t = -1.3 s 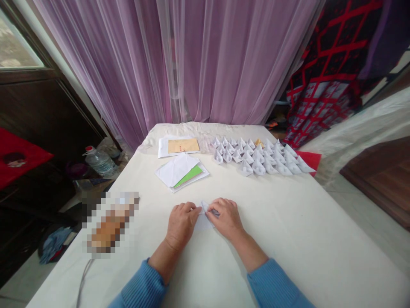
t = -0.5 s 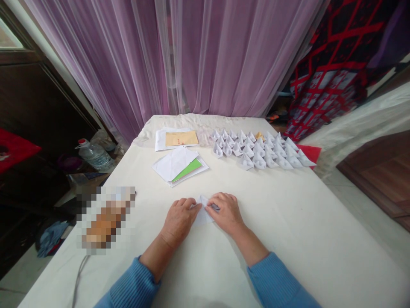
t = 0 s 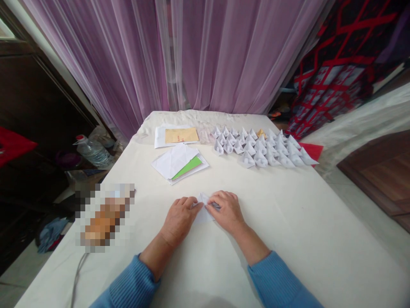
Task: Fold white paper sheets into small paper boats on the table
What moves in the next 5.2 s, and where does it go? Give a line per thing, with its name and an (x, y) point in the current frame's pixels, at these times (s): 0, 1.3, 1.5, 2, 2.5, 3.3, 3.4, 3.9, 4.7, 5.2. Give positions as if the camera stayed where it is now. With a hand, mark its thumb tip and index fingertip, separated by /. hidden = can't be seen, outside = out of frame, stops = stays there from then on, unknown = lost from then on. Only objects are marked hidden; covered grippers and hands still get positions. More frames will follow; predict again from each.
left hand: (197, 210)/(202, 205) (198, 211)/(203, 207) (198, 215)/(203, 208) (197, 217)/(203, 211) (198, 219)/(202, 214) (198, 221)/(203, 214) (198, 222)/(203, 214) (197, 222)/(203, 215) (198, 222)/(204, 214) (191, 209)/(196, 199)

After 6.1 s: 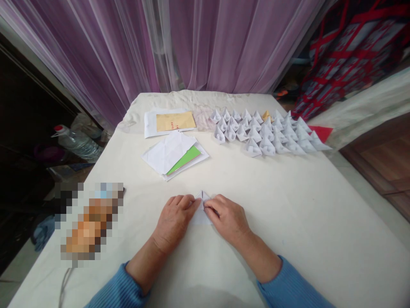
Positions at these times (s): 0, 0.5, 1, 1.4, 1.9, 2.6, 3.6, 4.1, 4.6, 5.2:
left hand: (192, 207)/(202, 200) (194, 209)/(202, 202) (195, 208)/(203, 200) (192, 209)/(201, 203) (191, 213)/(200, 205) (195, 221)/(200, 211) stops
right hand: (208, 206)/(205, 210) (208, 207)/(205, 210) (206, 209)/(206, 209) (206, 210)/(203, 204) (208, 211)/(203, 204) (213, 210)/(206, 201) (213, 202)/(212, 197) (210, 209)/(208, 212) (208, 207)/(207, 209) (207, 209)/(206, 213)

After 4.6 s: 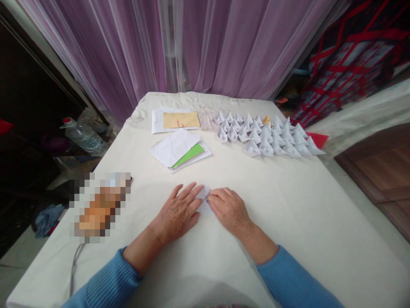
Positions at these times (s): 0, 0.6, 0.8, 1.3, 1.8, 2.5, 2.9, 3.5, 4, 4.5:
left hand: (198, 212)/(201, 204) (197, 214)/(200, 203) (197, 214)/(200, 203) (194, 201)/(197, 191) (197, 186)/(194, 189) (194, 200)/(201, 197) (193, 202)/(200, 198) (197, 202)/(200, 199) stops

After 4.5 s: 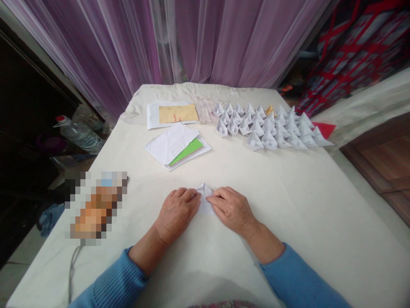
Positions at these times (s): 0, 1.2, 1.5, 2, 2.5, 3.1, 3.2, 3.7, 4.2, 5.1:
left hand: (198, 202)/(200, 198) (202, 212)/(204, 207) (202, 212)/(205, 207) (201, 213)/(204, 203) (201, 212)/(205, 202) (201, 213)/(205, 202) (201, 213)/(205, 202) (201, 212)/(205, 200) (201, 212)/(204, 202) (199, 208)/(204, 194)
right hand: (214, 200)/(206, 201) (203, 205)/(196, 192) (197, 202)/(192, 189) (202, 195)/(198, 183) (206, 208)/(199, 193) (205, 200)/(200, 184) (205, 198)/(200, 183) (204, 197)/(201, 179) (220, 212)/(212, 195) (202, 210)/(200, 188)

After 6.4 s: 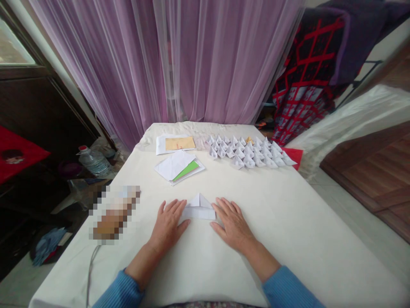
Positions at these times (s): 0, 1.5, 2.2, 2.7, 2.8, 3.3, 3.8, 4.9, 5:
left hand: (185, 218)/(187, 203) (200, 218)/(200, 205) (204, 216)/(204, 201) (202, 219)/(203, 201) (200, 222)/(200, 203) (189, 220)/(192, 210) (189, 215)/(193, 212) (193, 213)/(199, 211) (193, 212)/(199, 211)
right hand: (213, 222)/(212, 205) (200, 206)/(200, 194) (213, 218)/(211, 205) (215, 221)/(212, 208) (216, 221)/(213, 208) (218, 222)/(213, 211) (216, 221)/(209, 215) (211, 214)/(205, 211) (211, 213)/(206, 212)

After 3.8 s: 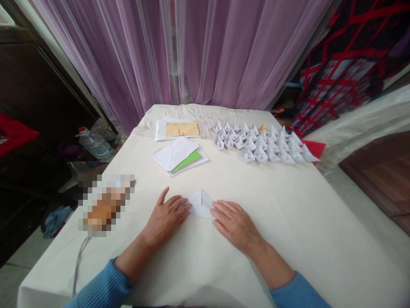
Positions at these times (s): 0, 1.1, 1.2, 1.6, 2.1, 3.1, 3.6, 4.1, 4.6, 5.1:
left hand: (187, 210)/(192, 207) (192, 208)/(198, 207) (192, 208)/(198, 207) (191, 204)/(190, 205) (189, 201)/(186, 203) (188, 200)/(184, 205) (187, 200)/(184, 203) (182, 202)/(191, 204) (197, 204)/(192, 204) (194, 202)/(191, 203)
right hand: (216, 219)/(209, 212) (212, 211)/(205, 207) (211, 210)/(206, 208) (212, 205)/(211, 208) (216, 201)/(219, 208) (215, 200)/(219, 207) (216, 200)/(218, 204) (217, 204)/(211, 204) (205, 201)/(211, 204) (206, 203)/(211, 204)

